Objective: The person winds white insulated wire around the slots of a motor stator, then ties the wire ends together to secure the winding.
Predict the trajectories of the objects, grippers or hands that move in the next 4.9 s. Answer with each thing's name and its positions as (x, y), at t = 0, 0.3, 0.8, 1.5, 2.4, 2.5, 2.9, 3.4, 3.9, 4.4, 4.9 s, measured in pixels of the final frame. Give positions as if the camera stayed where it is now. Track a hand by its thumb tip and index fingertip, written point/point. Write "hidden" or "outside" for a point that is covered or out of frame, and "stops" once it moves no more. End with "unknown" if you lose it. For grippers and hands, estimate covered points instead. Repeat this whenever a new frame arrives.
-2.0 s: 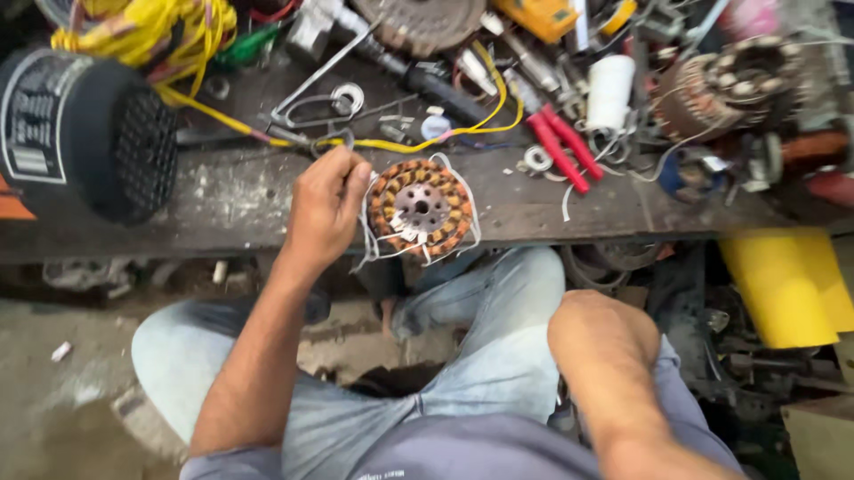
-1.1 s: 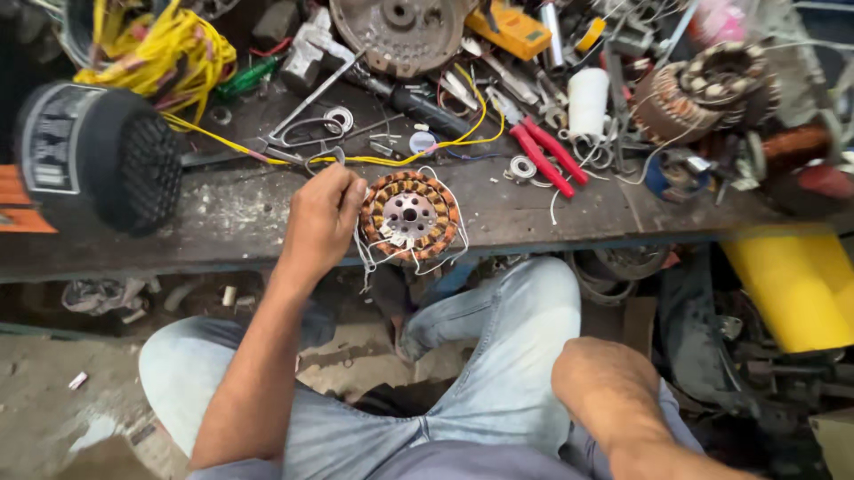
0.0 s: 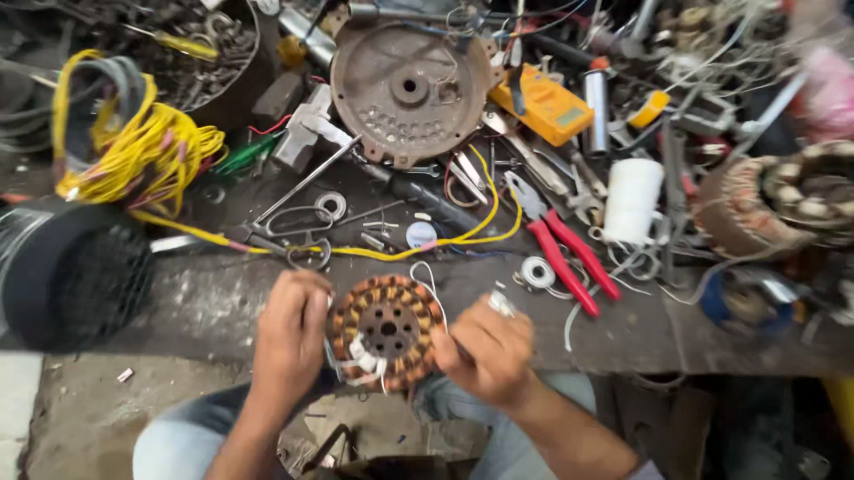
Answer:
white insulated wire: (330, 336) (361, 320) (366, 338) (375, 330) (376, 326) (375, 327) (367, 330) (371, 326) (367, 327) (365, 330) (364, 338)
left hand: (321, 295)/(322, 300) (358, 270)/(357, 281) (365, 323)/(364, 315) (369, 331)/(363, 310) (367, 330)/(359, 316) (367, 328)/(359, 316) (368, 335)/(353, 334) (367, 337)/(359, 329) (363, 336)/(355, 330) (360, 335)/(354, 329) (357, 348)/(352, 336)
right hand: (442, 331)/(460, 344) (403, 297)/(425, 295) (370, 346)/(373, 320) (385, 327)/(389, 323) (380, 328)/(386, 320) (380, 328)/(383, 320) (381, 331)/(387, 325) (379, 332)/(382, 324) (377, 335)/(377, 327) (375, 338)/(377, 331) (373, 342)/(375, 335)

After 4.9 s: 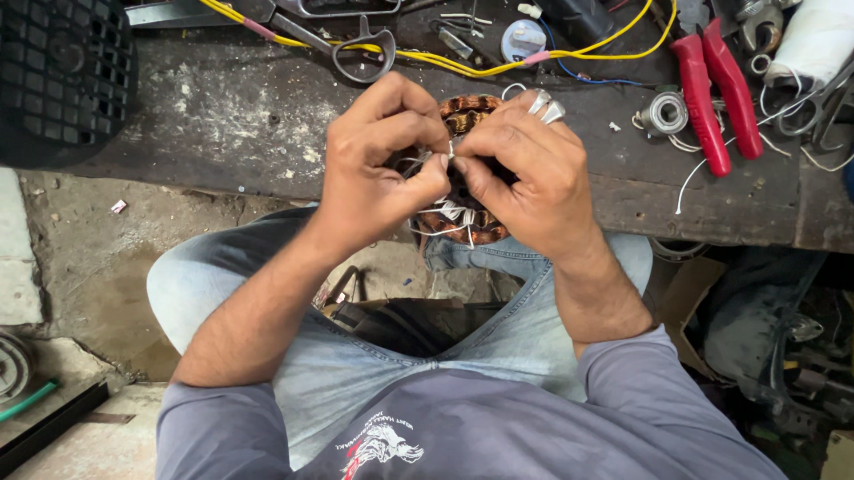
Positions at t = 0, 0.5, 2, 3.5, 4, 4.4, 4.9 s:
white insulated wire: (450, 151) (452, 151) (461, 174) (461, 169) (458, 167) stops
left hand: (439, 163)/(437, 145) (445, 161)/(435, 147) (456, 176)/(447, 157) (452, 176)/(446, 159) (454, 167)/(449, 151) stops

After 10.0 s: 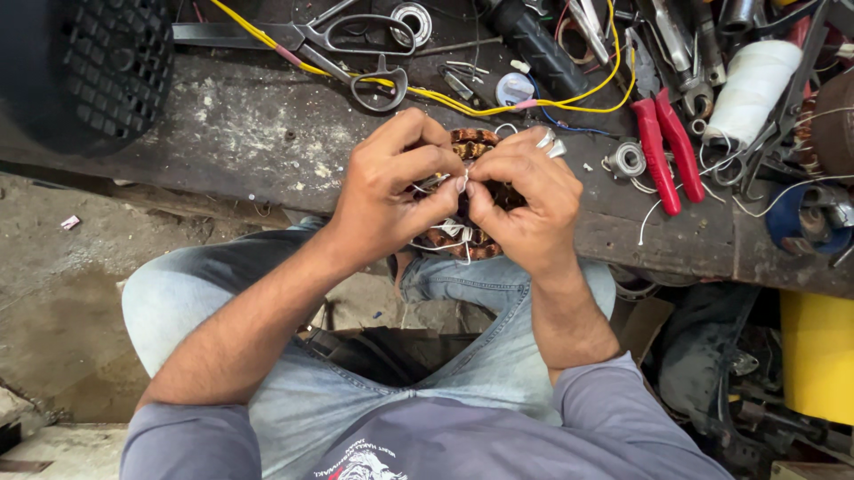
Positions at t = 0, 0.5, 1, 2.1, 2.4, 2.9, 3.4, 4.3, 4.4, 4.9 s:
left hand: (458, 186)/(456, 170) (460, 193)/(460, 174) (460, 191)/(455, 172) (451, 183)/(451, 171) (460, 184)/(468, 162) (462, 176)/(458, 168) (457, 173)/(452, 166) (454, 166)/(454, 147) stops
right hand: (472, 179)/(481, 174) (475, 181)/(479, 175) (473, 187)/(483, 178) (465, 185)/(480, 181) (473, 179)/(482, 175) (468, 188)/(488, 159) (475, 178)/(485, 160) (480, 164)/(488, 157) (490, 162)/(492, 150) (459, 182)/(475, 162)

